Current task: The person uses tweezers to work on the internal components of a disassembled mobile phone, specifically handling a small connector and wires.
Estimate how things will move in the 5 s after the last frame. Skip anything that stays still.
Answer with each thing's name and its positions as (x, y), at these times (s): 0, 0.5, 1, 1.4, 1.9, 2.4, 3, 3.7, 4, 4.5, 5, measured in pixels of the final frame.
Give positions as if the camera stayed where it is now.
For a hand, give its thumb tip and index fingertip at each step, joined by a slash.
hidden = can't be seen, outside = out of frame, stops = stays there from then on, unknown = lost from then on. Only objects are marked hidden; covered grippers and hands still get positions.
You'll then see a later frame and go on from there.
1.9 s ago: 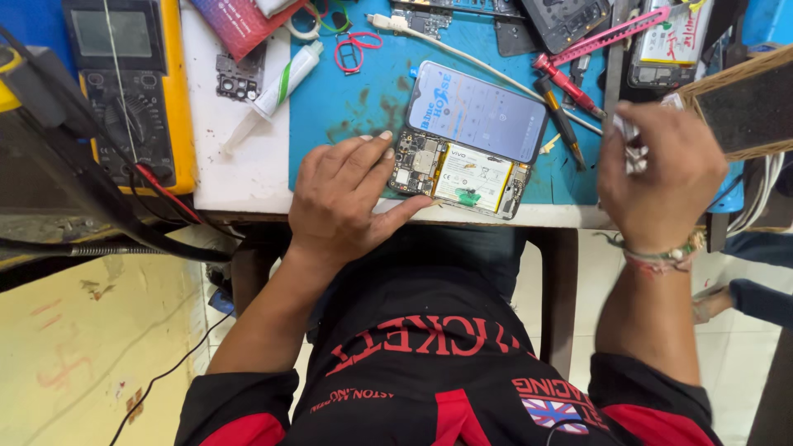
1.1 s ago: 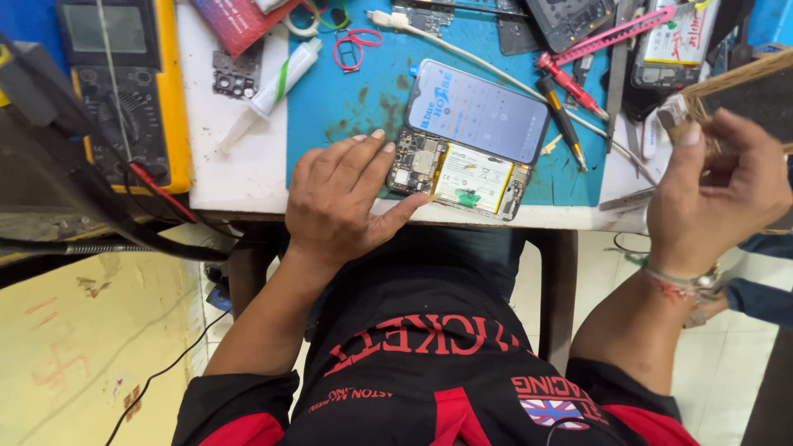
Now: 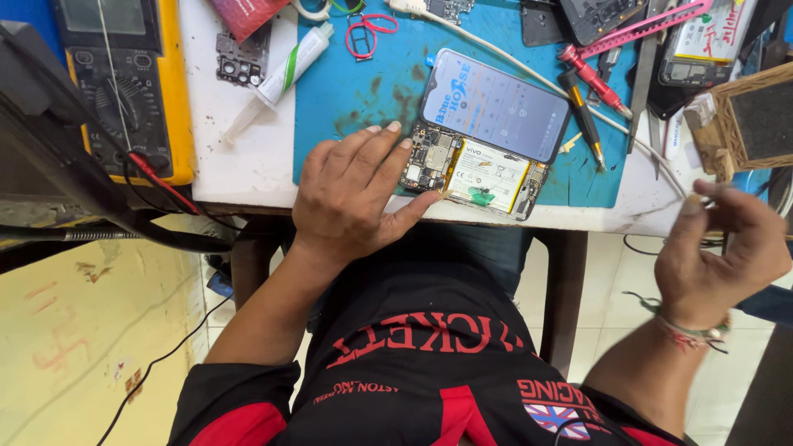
metal tweezers: (709, 204) (561, 207) (614, 224) (520, 214) (474, 185) (462, 181) hidden hidden hidden (603, 289) (529, 209)
left hand: (435, 191)/(403, 144) (418, 197)/(398, 170) (408, 190)/(397, 168) (414, 188)/(398, 162) (407, 187)/(397, 161) (403, 184)/(395, 159) (404, 184)/(394, 160) (295, 275)/(289, 242) (231, 356)/(241, 307) (381, 285)/(396, 244) (427, 231)/(433, 203)
right hand: (696, 193)/(725, 185) (550, 204)/(547, 182) (633, 227)/(595, 202) (499, 212)/(502, 187) (446, 181)/(446, 162) (438, 179)/(437, 162) unknown

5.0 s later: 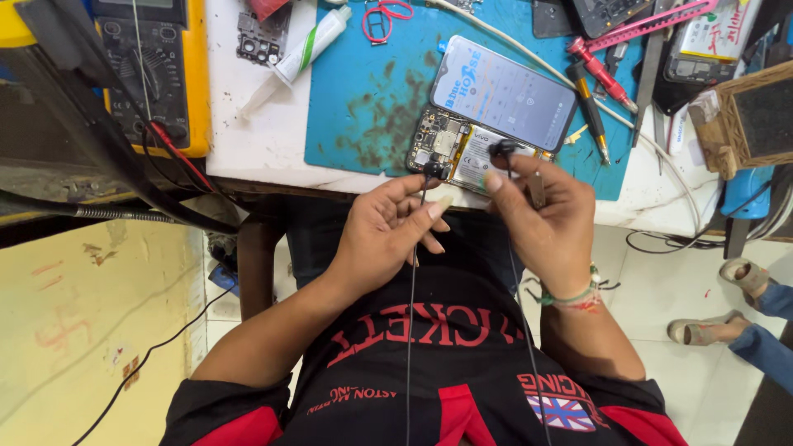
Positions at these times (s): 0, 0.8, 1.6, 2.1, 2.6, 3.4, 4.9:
metal tweezers: (537, 188) (465, 252) (600, 230) (506, 162) (478, 150) stops
left hand: (434, 208)/(441, 183) (419, 220)/(430, 181) (387, 194)/(389, 167) (451, 243)/(440, 213) (408, 152)/(402, 131) stops
right hand: (492, 180)/(495, 165) (463, 214)/(461, 193) (610, 206)/(551, 196) (475, 158)/(481, 139) (448, 146)/(450, 130) (441, 147)/(442, 129) (447, 143)/(450, 126)

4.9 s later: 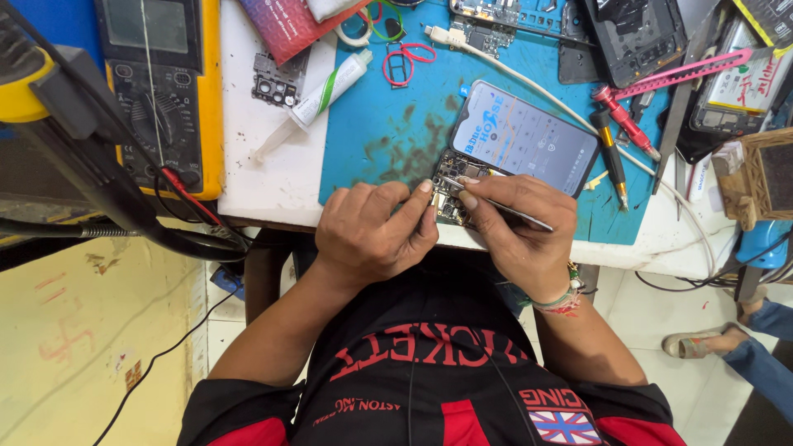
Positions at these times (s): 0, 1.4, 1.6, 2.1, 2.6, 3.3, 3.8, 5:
left hand: (429, 204)/(426, 183) (430, 205)/(424, 188) (430, 206)/(424, 188) (429, 206)/(422, 188) (429, 206)/(423, 188) (428, 206)/(422, 189) (429, 208)/(422, 191) (361, 210)/(356, 187)
right hand: (469, 196)/(473, 182) (467, 203)/(469, 187) (467, 202)/(470, 187) (469, 201)/(471, 186) (467, 201)/(472, 188) (464, 207)/(467, 188) (463, 208)/(467, 190) (466, 213)/(464, 197)

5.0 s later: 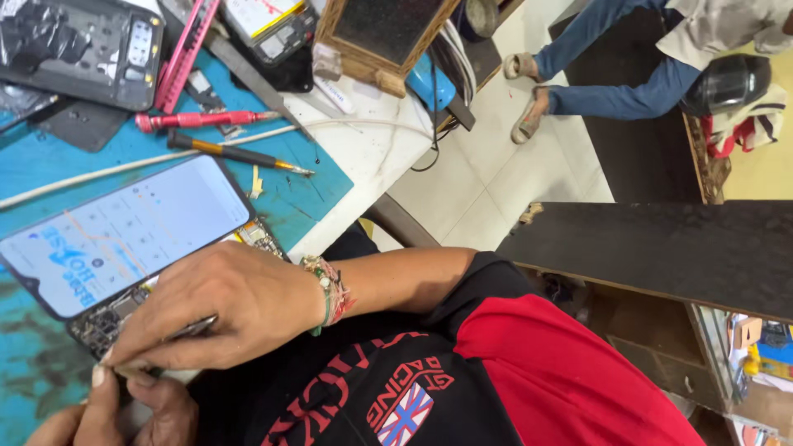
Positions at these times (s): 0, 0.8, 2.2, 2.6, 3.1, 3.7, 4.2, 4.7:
metal tweezers: (174, 336) (184, 310) (199, 315) (196, 311) (196, 308) (200, 310) stops
left hand: (129, 386)/(96, 378) (144, 361)/(125, 346) (142, 362)/(109, 360) stops
right hand: (151, 363)/(128, 356) (173, 327)/(145, 319) (173, 323)/(151, 316) (170, 322)/(147, 315) (171, 318)/(151, 312) (173, 320)/(153, 315) (169, 325)/(150, 320) (172, 325)/(148, 322)

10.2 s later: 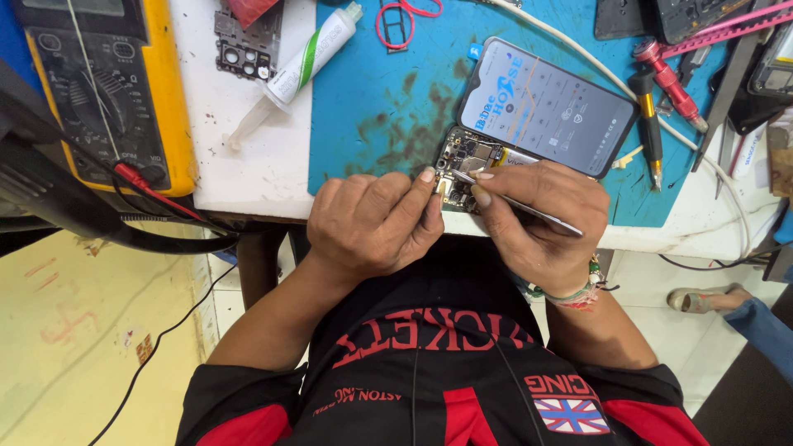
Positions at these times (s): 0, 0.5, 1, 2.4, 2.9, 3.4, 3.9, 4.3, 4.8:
metal tweezers: (517, 203) (509, 203) (507, 204) (579, 271) (554, 251) (584, 274) (596, 198) (593, 192) (565, 156)
left hand: (433, 191)/(426, 172) (433, 191)/(426, 172) (433, 191)/(426, 172) (445, 204)/(430, 189) (462, 210)/(436, 170) (457, 232)/(427, 214) (457, 222)/(442, 161) (451, 203)/(429, 161) (434, 125)/(409, 111)
right hand: (481, 188)/(487, 174) (475, 191)/(480, 175) (474, 191)/(479, 176) (558, 258)/(588, 249) (533, 233)/(556, 226) (548, 253)/(563, 238) (570, 197)/(572, 179) (559, 195)/(556, 174) (514, 164)/(521, 145)

